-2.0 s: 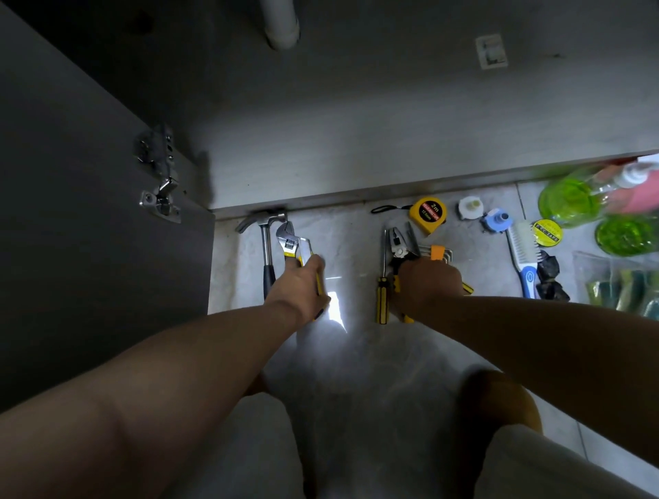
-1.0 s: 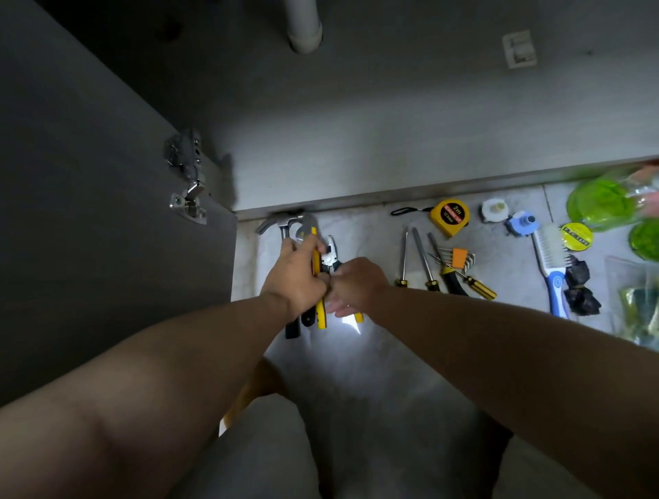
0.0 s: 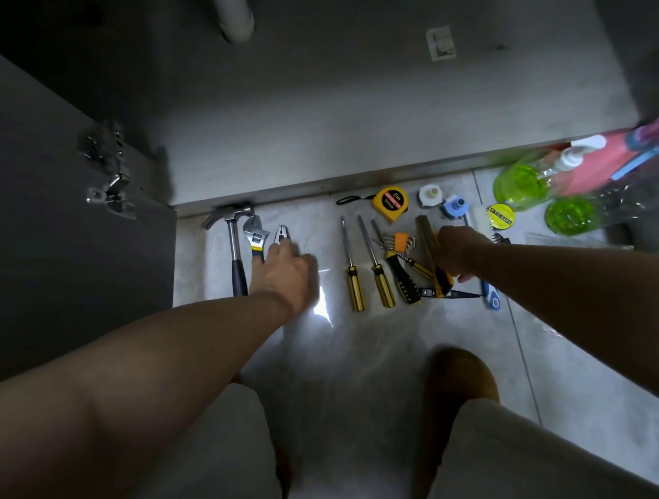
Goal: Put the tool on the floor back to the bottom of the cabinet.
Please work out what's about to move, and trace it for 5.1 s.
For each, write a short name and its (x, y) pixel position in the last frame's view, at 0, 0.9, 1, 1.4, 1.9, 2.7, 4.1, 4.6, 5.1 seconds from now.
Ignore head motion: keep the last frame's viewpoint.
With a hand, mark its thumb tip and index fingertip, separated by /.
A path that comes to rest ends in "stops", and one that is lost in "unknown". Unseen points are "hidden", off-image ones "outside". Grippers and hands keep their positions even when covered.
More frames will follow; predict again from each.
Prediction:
yellow utility knife: (433, 256) (456, 246) stops
screwdriver with thick black and yellow grip: (396, 268) (346, 248) (335, 255) (307, 265) (304, 260) stops
long yellow striped screwdriver: (352, 270) (352, 270) (352, 270) (334, 265) (310, 264) (317, 253) stops
small yellow striped screwdriver: (414, 264) (414, 264) (414, 264) (414, 264) (414, 264) (414, 264) (331, 264) (359, 238) (359, 238)
black tester pen: (451, 294) hidden hidden hidden hidden hidden hidden (436, 293) (435, 283)
left hand: (300, 278)/(304, 269) (360, 256)/(351, 271) (351, 262)/(340, 274) (324, 285)/(304, 278) (293, 277)/(268, 255) (300, 270)/(282, 247) (329, 288)/(328, 264) (356, 296)/(357, 279) (375, 280)/(402, 246)
right hand: (441, 257)/(443, 258) (342, 275)/(358, 277) (338, 284)/(354, 277) (351, 304)/(351, 296) (327, 296)/(332, 287) (332, 279)/(337, 270) (342, 283)/(345, 271) (433, 297)/(428, 276) (437, 294)/(427, 274)

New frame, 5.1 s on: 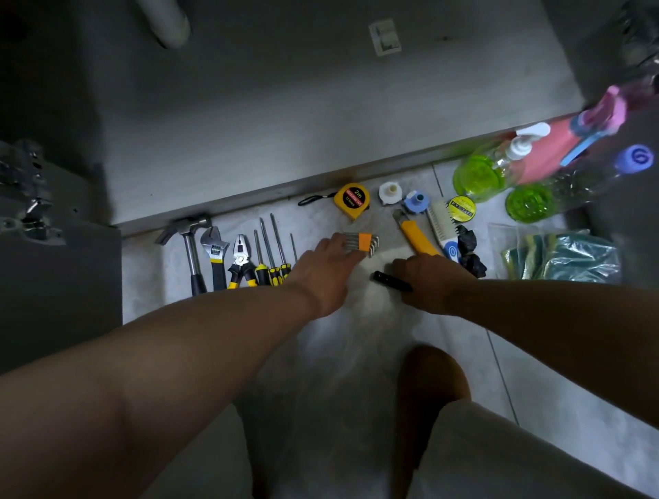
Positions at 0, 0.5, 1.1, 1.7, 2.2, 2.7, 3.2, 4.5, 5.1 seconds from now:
yellow utility knife: (418, 239) (418, 239) (418, 239) (418, 239) (418, 239) (418, 239) (418, 239) (355, 246) (360, 261)
hex key set in orange holder: (364, 243) (341, 249) (300, 238) (296, 216) stops
black tester pen: (396, 283) (389, 299) (329, 270) (307, 263) stops
yellow tape measure: (352, 200) (352, 200) (352, 200) (352, 200) (352, 200) (352, 200) (343, 228) (335, 261) (332, 259)
left hand: (339, 284)/(364, 247) (320, 266)/(346, 245) (296, 242)/(299, 237) (282, 255)/(286, 245) (273, 312)/(293, 286) (280, 312)/(296, 287) (294, 320)/(321, 279) (315, 308)/(326, 254) (259, 279)/(266, 261)
right hand: (402, 293)/(393, 273) (399, 301)/(384, 289) (344, 281)/(320, 264) (340, 306)/(305, 274) (330, 317)/(303, 294) (337, 296)/(314, 266) (361, 273)/(332, 226) (356, 262)/(368, 238) (348, 275)/(347, 262)

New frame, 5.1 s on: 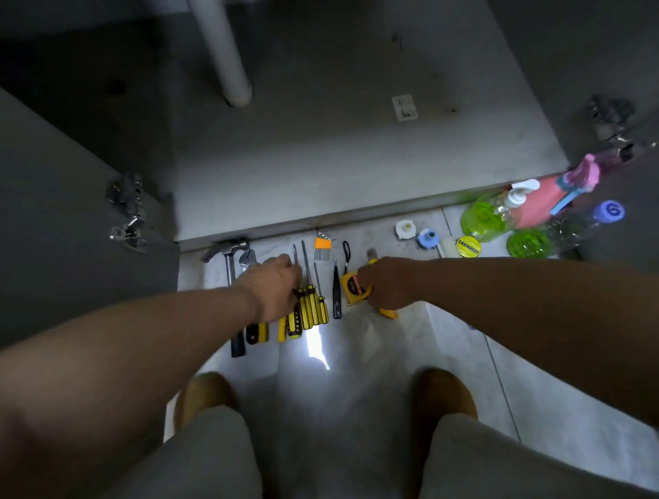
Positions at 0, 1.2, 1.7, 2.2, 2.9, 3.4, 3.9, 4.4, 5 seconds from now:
claw hammer with black grip: (232, 280) (232, 280) (232, 280) (232, 280) (230, 296) (269, 313) (310, 302) (304, 308) (293, 258)
adjustable wrench: (248, 263) (248, 263) (248, 263) (248, 263) (248, 263) (248, 263) (248, 298) (247, 296) (227, 276)
small white plastic cap: (405, 229) (405, 229) (400, 230) (390, 230) stops
left hand: (293, 294)/(298, 280) (400, 273)/(421, 232) (391, 265)/(407, 228) (322, 270)/(328, 264) (237, 321)/(238, 321) (281, 343)/(285, 337) (241, 310)/(242, 305) (253, 305)/(249, 311) (232, 272)/(245, 278)
right hand: (369, 295)/(368, 285) (440, 277)/(438, 250) (425, 260)/(424, 233) (398, 276)/(398, 276) (320, 314)/(321, 316) (263, 311)/(281, 326) (301, 311)/(308, 318) (297, 318)/(301, 324) (282, 264)/(296, 271)

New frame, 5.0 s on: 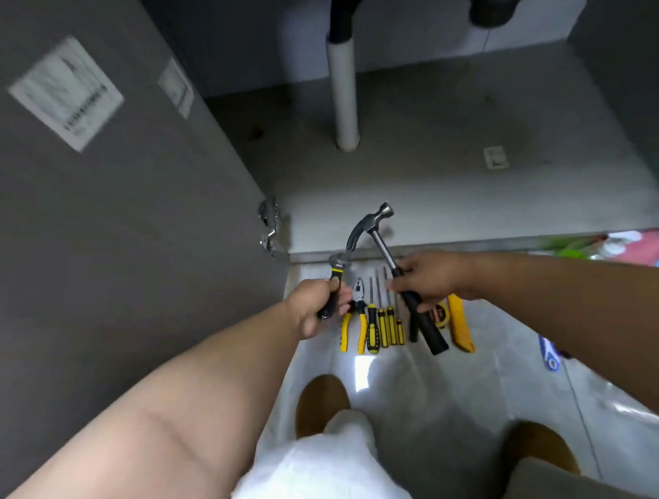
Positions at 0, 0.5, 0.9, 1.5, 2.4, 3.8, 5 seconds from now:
claw hammer with black grip: (397, 275) (429, 218) (386, 200) (321, 203) (310, 199) stops
adjustable wrench: (334, 285) (409, 206) (400, 198) (406, 230) (385, 230) (345, 205) (324, 199)
left hand: (335, 282)/(347, 289) (420, 203)/(435, 212) (403, 205)/(415, 211) (330, 214)/(317, 201) (310, 226)/(305, 197) (345, 206)/(352, 218) (325, 221)/(323, 204)
right hand: (386, 279)/(396, 287) (413, 210)/(411, 215) (410, 210)/(398, 203) (409, 223)/(398, 223) (388, 228)/(379, 229) (375, 237)/(372, 220) (386, 244)/(377, 236)

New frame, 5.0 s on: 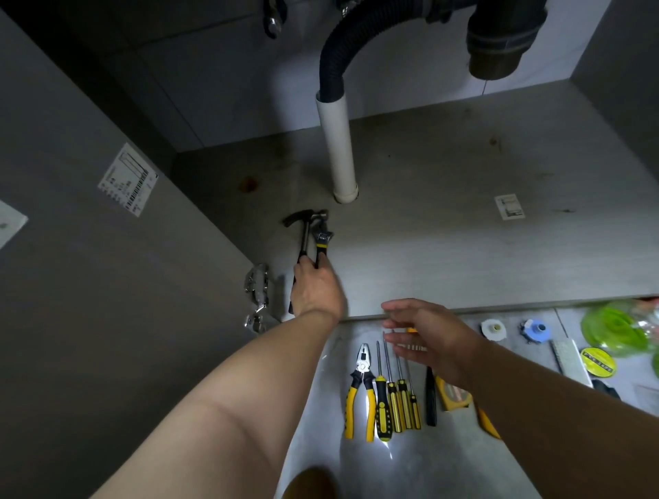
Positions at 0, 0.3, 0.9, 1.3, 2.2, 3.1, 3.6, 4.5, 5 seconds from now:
yellow-handled pliers: (361, 387) (361, 387) (364, 383) (364, 384) (428, 385) (368, 277) (347, 263) (342, 255) (342, 255)
screwdriver with thick black and yellow grip: (382, 393) (382, 393) (382, 393) (382, 393) (387, 393) (317, 279) (303, 269) (331, 262) (373, 264)
left hand: (322, 285)/(320, 263) (329, 308)/(341, 284) (386, 405)/(351, 383) (358, 398)/(357, 389) (401, 416)/(394, 415) (333, 298)/(330, 298) (318, 284)/(308, 278) (345, 287)/(336, 273) (349, 319)/(363, 283)
right hand: (393, 319)/(382, 309) (400, 332)/(389, 329) (404, 400)/(404, 400) (391, 395)/(396, 398) (423, 405)/(416, 404) (365, 287)/(367, 276) (352, 287)/(356, 273) (336, 273)/(342, 278) (371, 272)/(379, 273)

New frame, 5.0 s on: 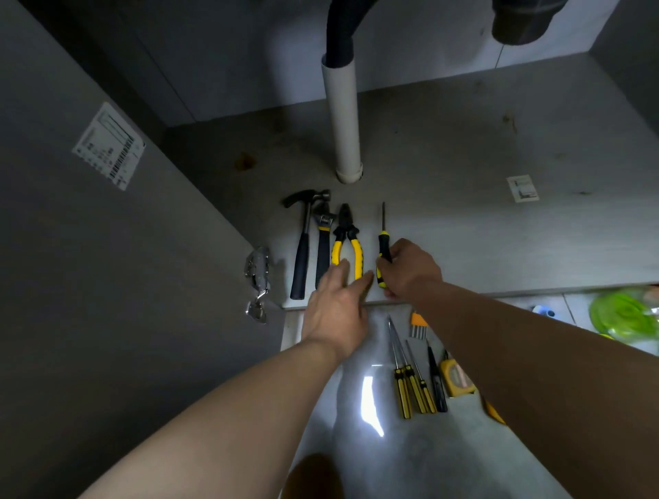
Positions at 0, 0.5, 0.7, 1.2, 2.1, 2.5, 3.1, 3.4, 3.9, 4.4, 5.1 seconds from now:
screwdriver with thick black and yellow grip: (384, 248) (373, 245) (368, 245) (386, 241) stops
long yellow striped screwdriver: (398, 374) (398, 374) (398, 374) (398, 374) (379, 368) (394, 382) (399, 243) (403, 236) (399, 241) (381, 237) (381, 238)
long yellow striped screwdriver: (410, 370) (410, 370) (410, 370) (410, 370) (405, 371) (413, 386) (449, 241) (429, 243) (418, 238) (403, 236) (390, 237)
left hand: (355, 305)/(370, 268) (358, 306)/(358, 258) (360, 305)/(357, 257) (382, 371)/(378, 374) (389, 382)/(370, 382) (384, 407)/(392, 387) (400, 255)/(388, 246) (404, 249)/(403, 243) (406, 283)/(398, 252) (388, 271)/(377, 252) (375, 275)/(381, 243)
right hand: (378, 256)/(386, 257) (367, 268)/(376, 252) (368, 272)/(372, 253) (408, 328)/(421, 341) (402, 392)/(411, 378) (425, 413)/(441, 418) (450, 267)/(459, 268) (436, 267)/(441, 268) (422, 273)/(423, 244) (406, 270)/(406, 238) (410, 272)/(398, 249)

